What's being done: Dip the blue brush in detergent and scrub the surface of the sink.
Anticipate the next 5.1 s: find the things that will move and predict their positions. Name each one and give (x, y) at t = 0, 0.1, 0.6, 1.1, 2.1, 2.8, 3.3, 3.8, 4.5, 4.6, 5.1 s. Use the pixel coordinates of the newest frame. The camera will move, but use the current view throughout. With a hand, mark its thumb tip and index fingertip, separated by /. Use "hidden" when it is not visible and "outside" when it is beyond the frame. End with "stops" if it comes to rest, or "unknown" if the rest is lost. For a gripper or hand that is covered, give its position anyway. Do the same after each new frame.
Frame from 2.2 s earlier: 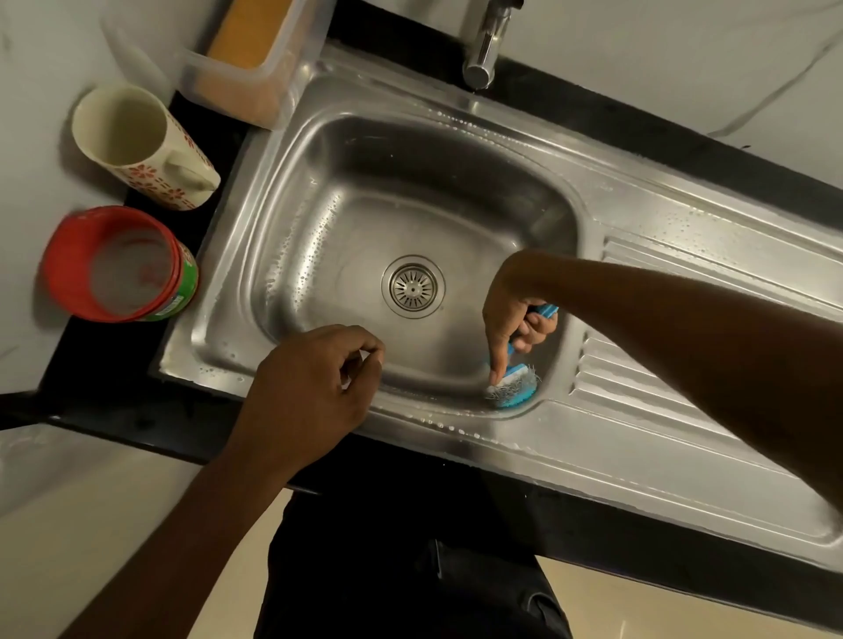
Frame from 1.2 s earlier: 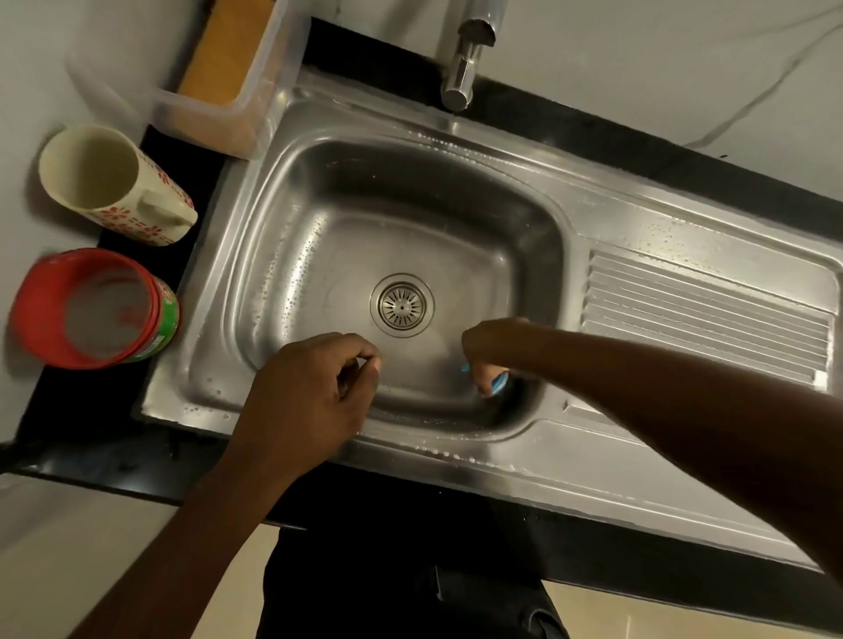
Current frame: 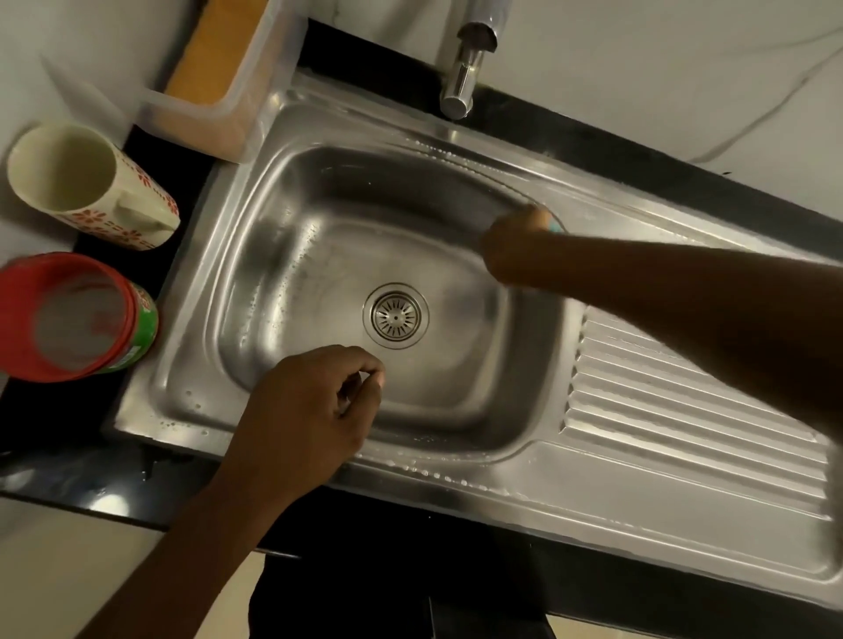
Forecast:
blue scrub brush: (553, 225) (531, 281) (540, 296) (455, 371) (16, 335) (352, 265) (441, 199) (457, 179) (421, 200) (476, 228) (432, 220)
left hand: (379, 376)/(384, 384) (379, 372)/(384, 378) (367, 382)/(372, 383) (282, 391)/(293, 390) outside/(24, 427) (229, 344)/(224, 365) (315, 311)/(315, 326) (304, 314)/(307, 323) (296, 322)/(300, 331) (302, 319)/(304, 331) (300, 296)/(303, 307)
right hand: (518, 284)/(517, 271) (520, 272)/(511, 256) (533, 299)/(526, 266) (446, 385)/(472, 390) (22, 336)/(37, 312) (339, 247)/(344, 265) (463, 201)/(458, 199) (436, 209)/(430, 206) (456, 205)/(452, 215) (493, 227)/(495, 233) (461, 219)/(460, 229)

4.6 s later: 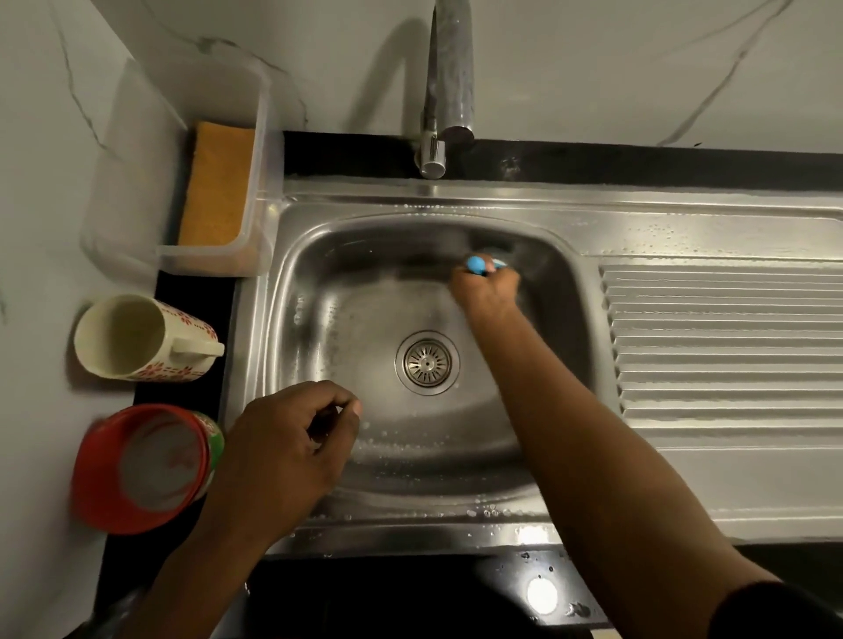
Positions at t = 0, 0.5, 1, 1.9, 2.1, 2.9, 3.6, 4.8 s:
blue scrub brush: (481, 265) (438, 269) (411, 265) (497, 279) (521, 262) (361, 246) (327, 266) (342, 279)
left hand: (358, 407)/(364, 419) (351, 387)/(357, 397) (352, 377)/(358, 385) (344, 379)/(350, 388) (333, 385)/(336, 394) (320, 405)/(325, 413) (308, 403)/(312, 416) (295, 423)/(303, 433)
right hand: (495, 259)/(500, 266) (463, 259)/(467, 271) (445, 250)/(431, 264) (518, 274)/(515, 272) (543, 255)/(528, 253) (372, 222)/(363, 234) (330, 258)/(336, 257) (346, 267)/(349, 269)

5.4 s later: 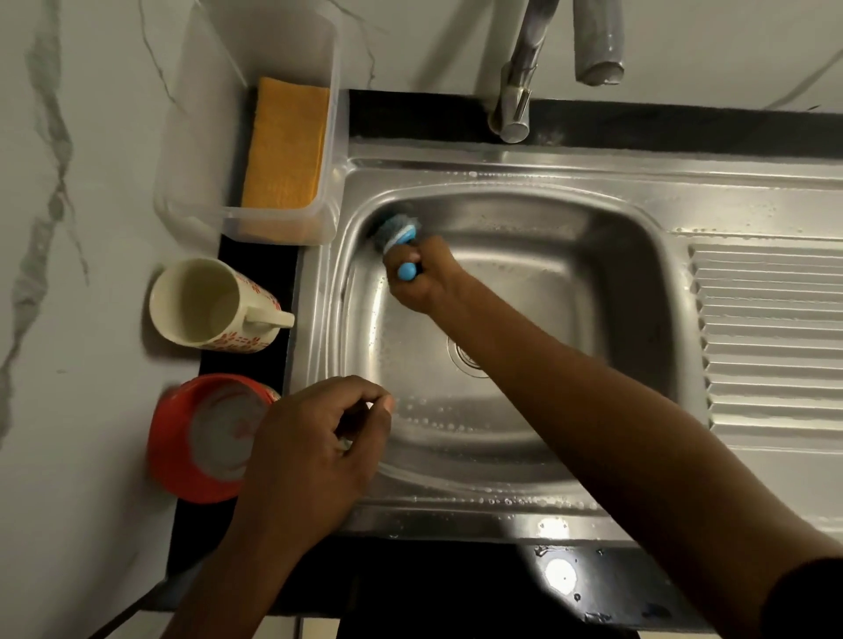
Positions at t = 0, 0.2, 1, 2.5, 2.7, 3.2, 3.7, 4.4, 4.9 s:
blue scrub brush: (402, 244) (386, 244) (392, 274) (419, 255) (451, 256) (442, 254) (534, 261) (489, 256) (454, 298)
left hand: (387, 397)/(392, 405) (395, 397)/(403, 406) (405, 389)/(411, 399) (409, 392)/(416, 403) (412, 388)/(421, 402) (405, 384)/(416, 397) (403, 381)/(410, 392) (411, 385)/(418, 396) (412, 389)/(421, 403)
right hand: (403, 245)/(405, 240) (394, 236)/(383, 249) (397, 265)/(401, 286) (420, 273)/(434, 239) (455, 272)/(464, 243) (439, 271)/(457, 248) (536, 262)/(549, 259) (493, 270)/(503, 261) (458, 304)/(471, 294)

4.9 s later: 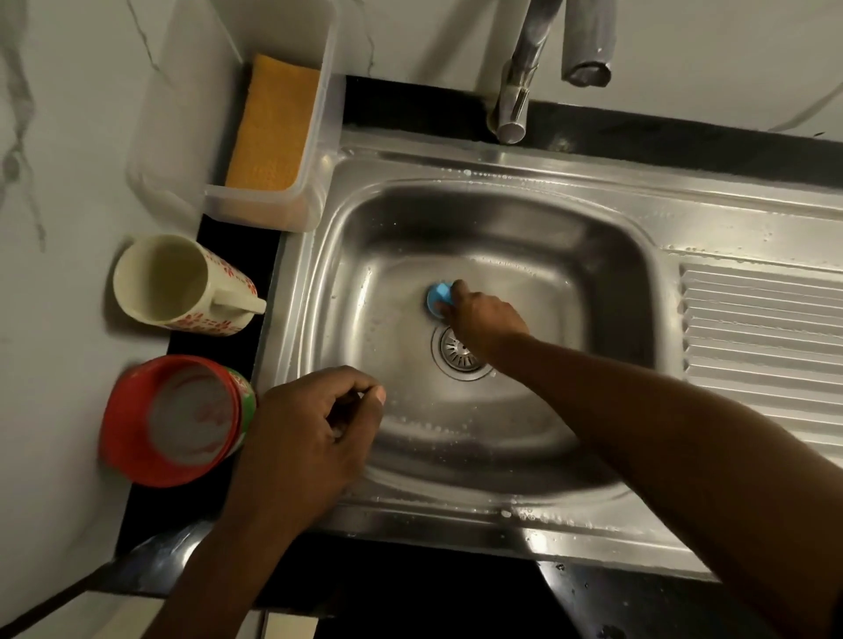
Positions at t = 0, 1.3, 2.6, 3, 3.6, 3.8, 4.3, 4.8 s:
blue scrub brush: (441, 298) (466, 429) (518, 280) (552, 287) (515, 353) (530, 300) (571, 322) (511, 444)
left hand: (379, 388)/(387, 403) (388, 399)/(395, 414) (426, 381)/(432, 392) (430, 379)/(434, 391) (442, 377)/(444, 390) (440, 373)/(443, 388) (438, 393)/(442, 405) (433, 401)/(434, 415)
right hand: (445, 305)/(460, 295) (473, 443)/(471, 421) (518, 295)/(520, 292) (548, 306)/(550, 305) (516, 359)/(523, 353) (524, 312)/(529, 313) (552, 350)/(559, 338) (502, 444)/(504, 453)

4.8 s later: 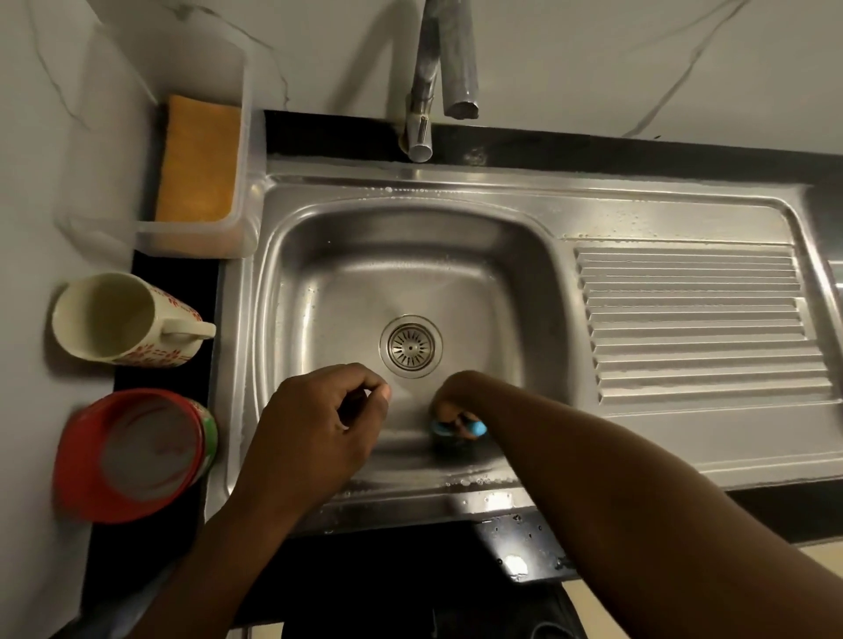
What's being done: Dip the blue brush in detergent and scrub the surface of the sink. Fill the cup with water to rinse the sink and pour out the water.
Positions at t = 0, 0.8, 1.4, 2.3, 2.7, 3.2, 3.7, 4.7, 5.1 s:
blue scrub brush: (464, 427) (473, 364) (341, 414) (164, 534) (235, 561) stops
cream mug with red flowers: (129, 320) (129, 320) (129, 320) (129, 320) (129, 320) (129, 320) (128, 325) (446, 225) (437, 211)
left hand: (385, 388)/(388, 400) (350, 435)/(357, 449) (248, 551)/(256, 569) outside outside (97, 481)/(114, 484) (131, 454)/(143, 445) (393, 160)/(396, 163) (445, 139)/(408, 159)
right hand: (456, 428)/(458, 434) (470, 376)/(486, 371) (361, 474)/(368, 465) (169, 618)/(171, 578) (172, 581)/(180, 566) (123, 327)/(126, 328) (117, 307)/(181, 340) (490, 204)/(490, 250) (474, 189)/(479, 236)

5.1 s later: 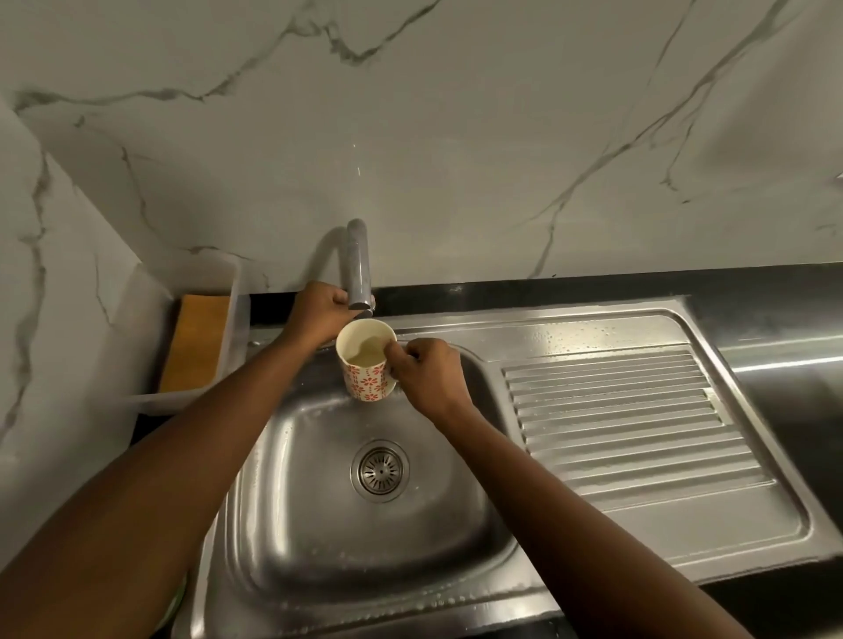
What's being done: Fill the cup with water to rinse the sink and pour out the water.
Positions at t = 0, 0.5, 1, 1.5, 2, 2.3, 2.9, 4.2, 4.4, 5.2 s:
cream mug with red flowers: (367, 360) (368, 358) (369, 363) (366, 354) (366, 353) (368, 352) (364, 357) (368, 408) (355, 462) (272, 573)
chrome faucet handle: (356, 307) (347, 314) (338, 320) stops
left hand: (373, 307)/(348, 323) (339, 315)/(334, 325) (309, 348)/(314, 354) (310, 371)/(316, 373) (314, 372)/(321, 374) (316, 374)/(323, 375) (311, 375)/(318, 376) (290, 540)/(300, 537) (300, 615)/(278, 574) outside/(243, 604)
right hand: (389, 343)/(397, 376) (391, 343)/(397, 376) (392, 345)/(400, 382) (392, 334)/(396, 369) (392, 333)/(392, 366) (392, 330)/(391, 367) (389, 334)/(389, 369) (391, 388)/(396, 418) (374, 438)/(391, 472) (263, 549)/(308, 548)

